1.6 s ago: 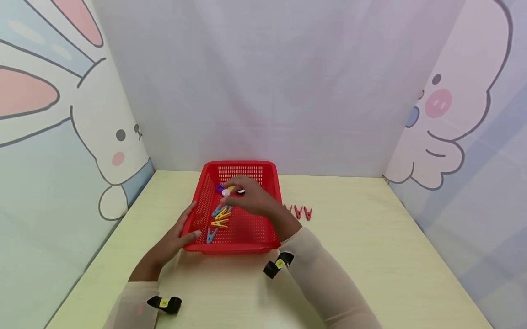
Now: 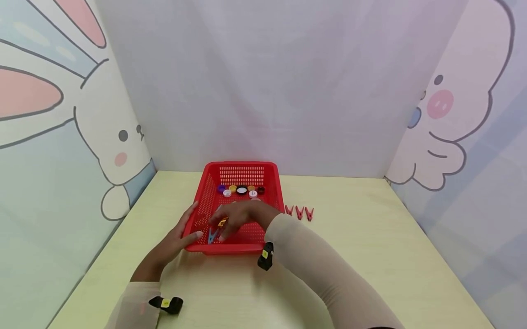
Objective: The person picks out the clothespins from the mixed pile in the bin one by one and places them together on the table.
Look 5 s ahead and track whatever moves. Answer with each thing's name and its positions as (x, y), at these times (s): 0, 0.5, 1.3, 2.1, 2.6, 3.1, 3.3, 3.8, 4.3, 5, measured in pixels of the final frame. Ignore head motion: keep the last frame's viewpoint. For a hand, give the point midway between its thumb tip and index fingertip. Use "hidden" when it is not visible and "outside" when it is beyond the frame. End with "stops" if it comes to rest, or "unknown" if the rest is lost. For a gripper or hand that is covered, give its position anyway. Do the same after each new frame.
blue clothespin: (212, 237) (212, 237) (213, 239) (226, 227) (228, 222) (233, 218) (238, 215) (257, 208) (274, 206) (298, 211)
right hand: (213, 237) (215, 241) (217, 242) (219, 231) (222, 228) (228, 225) (234, 222) (251, 214) (270, 210) (294, 213)

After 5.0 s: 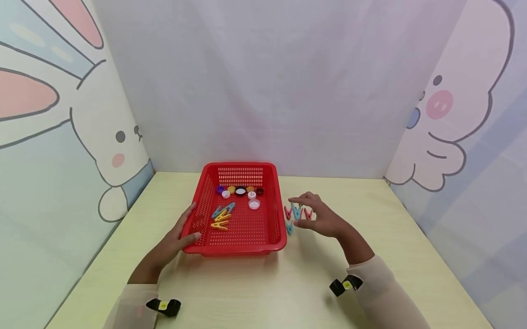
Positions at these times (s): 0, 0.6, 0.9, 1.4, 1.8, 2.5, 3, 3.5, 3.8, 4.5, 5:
blue clothespin: (296, 212) (302, 220) (303, 224) (301, 228) stops
right hand: (292, 214) (299, 222) (299, 226) (297, 231) (298, 232) (298, 228) (298, 229) (299, 230) (298, 230) (299, 232) (293, 220)

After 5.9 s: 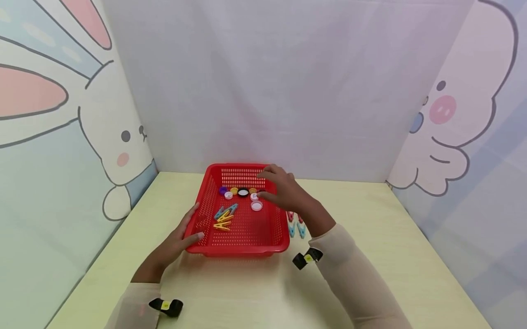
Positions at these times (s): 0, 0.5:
right hand: (256, 188) (237, 172)

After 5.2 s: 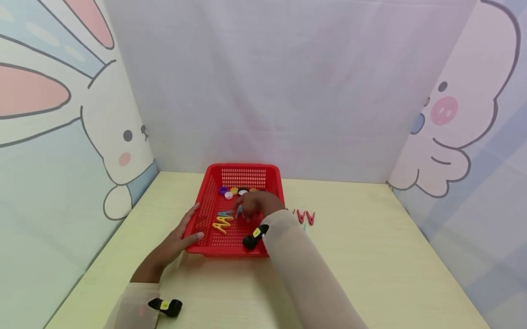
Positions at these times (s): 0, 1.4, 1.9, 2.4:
blue clothespin: (240, 212) (236, 207) (234, 202) (236, 199)
right hand: (238, 219) (236, 205) stops

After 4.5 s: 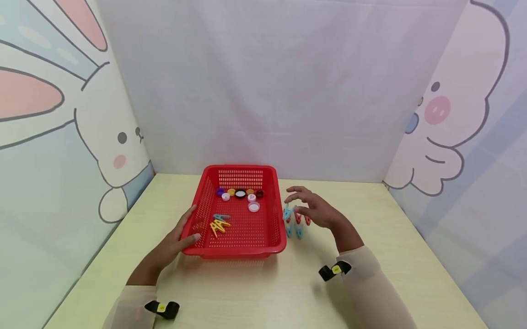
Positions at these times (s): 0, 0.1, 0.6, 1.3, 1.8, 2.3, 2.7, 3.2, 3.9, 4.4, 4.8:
blue clothespin: (287, 213) (291, 215) (307, 224) (311, 230) stops
right hand: (290, 209) (294, 210) (309, 220) (314, 226) (311, 227) (313, 228) (312, 238) (311, 238) (311, 237) (311, 235) (312, 229)

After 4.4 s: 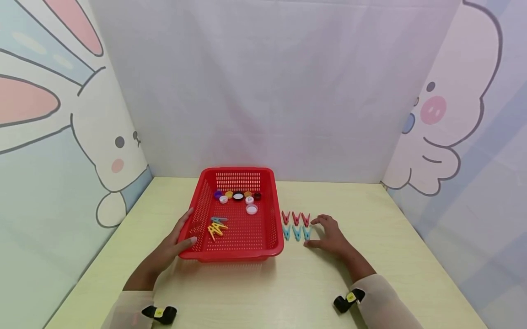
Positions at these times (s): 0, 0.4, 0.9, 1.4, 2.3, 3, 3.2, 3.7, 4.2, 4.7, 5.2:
right hand: (309, 237) (309, 230) (305, 214) (284, 198) (229, 183) (213, 189) (213, 197) (213, 209) (212, 215) (214, 224) (219, 214)

